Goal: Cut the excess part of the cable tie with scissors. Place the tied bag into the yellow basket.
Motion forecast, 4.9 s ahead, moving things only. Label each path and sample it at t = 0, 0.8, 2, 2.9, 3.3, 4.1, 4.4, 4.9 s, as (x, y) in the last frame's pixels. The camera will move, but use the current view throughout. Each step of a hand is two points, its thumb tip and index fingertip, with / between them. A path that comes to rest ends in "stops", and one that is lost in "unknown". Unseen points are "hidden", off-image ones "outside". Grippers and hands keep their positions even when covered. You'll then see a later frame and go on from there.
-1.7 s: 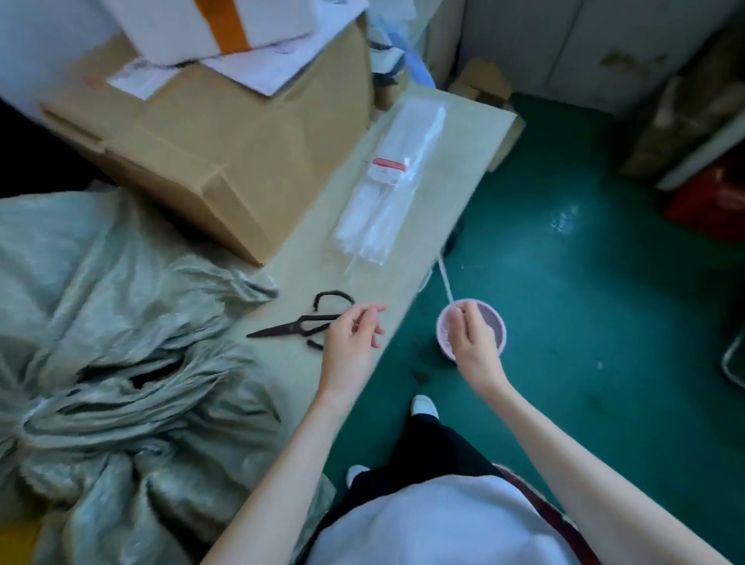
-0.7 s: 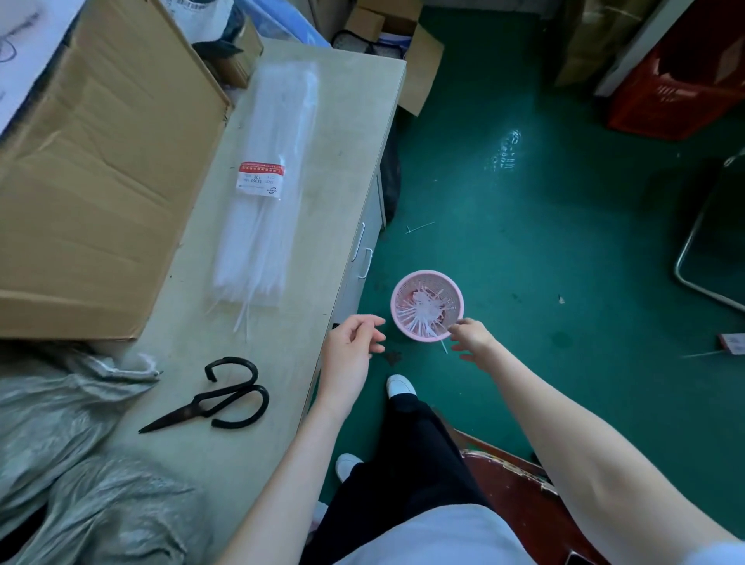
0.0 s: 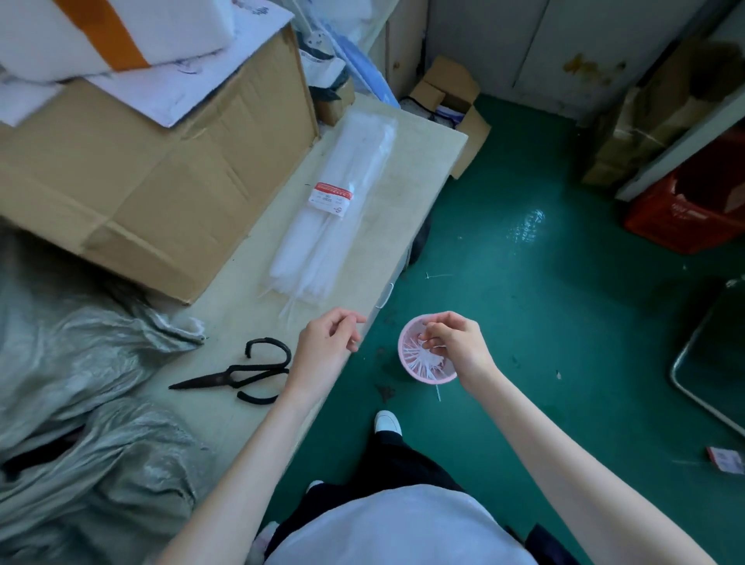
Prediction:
tied grey-green woven sack: (76, 402) (76, 402) (98, 362) outside outside outside outside outside
left hand: (349, 319)/(365, 322) outside/(3, 515) outside outside outside outside outside outside
right hand: (432, 331)/(425, 327) (129, 413)/(112, 420) outside/(6, 533) outside outside outside outside outside

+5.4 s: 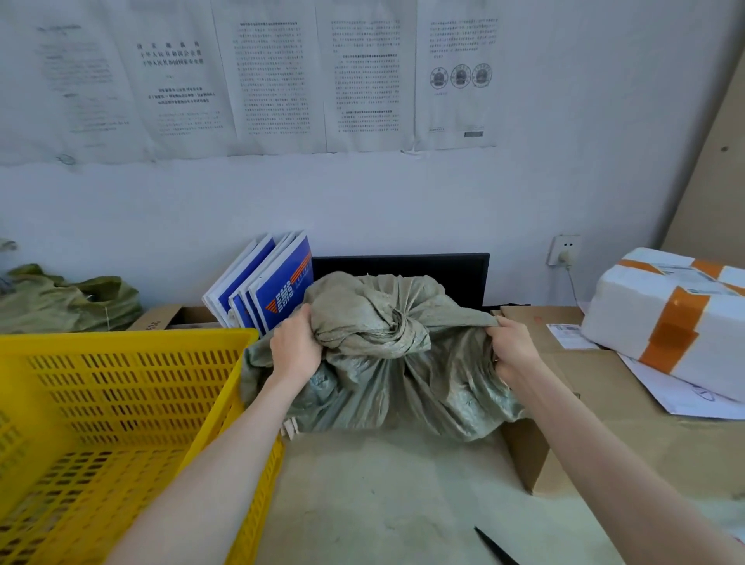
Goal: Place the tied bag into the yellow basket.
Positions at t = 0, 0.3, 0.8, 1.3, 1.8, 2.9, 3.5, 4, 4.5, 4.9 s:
tied grey-green woven sack: (390, 355) (393, 295) (361, 210) (194, 166) outside outside outside outside outside outside
left hand: (315, 320)/(314, 315) (311, 251)/(311, 248) (245, 161)/(248, 154) (41, 106)/(45, 99) outside outside outside outside outside outside
right hand: (486, 334)/(470, 330) (514, 276)/(492, 268) (510, 195)/(493, 181) (395, 165)/(368, 130) outside outside (79, 382)/(35, 369) (105, 365)/(62, 357) (103, 378)/(81, 372) (65, 500)/(151, 417)

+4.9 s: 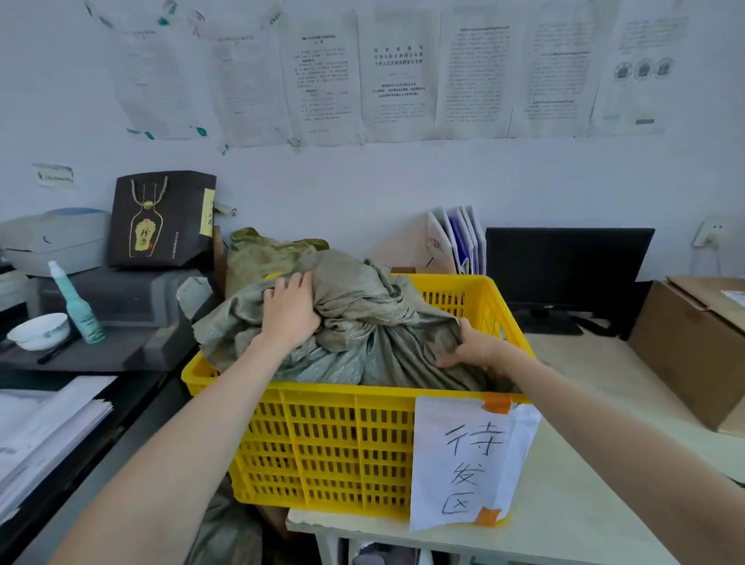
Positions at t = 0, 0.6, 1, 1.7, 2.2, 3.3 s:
tied grey-green woven sack: (349, 332) (364, 312) (361, 311) (404, 308) (395, 333) (384, 341)
left hand: (309, 309)/(306, 277) (313, 208)/(320, 205) (310, 202)/(316, 199) (418, 256)/(449, 250) (417, 280)/(435, 264) (444, 378)/(442, 368)
right hand: (436, 365)/(457, 324) (462, 304)/(455, 300) (444, 297)/(433, 299) (485, 244)/(486, 229) (470, 320)/(465, 320) (451, 335)/(443, 333)

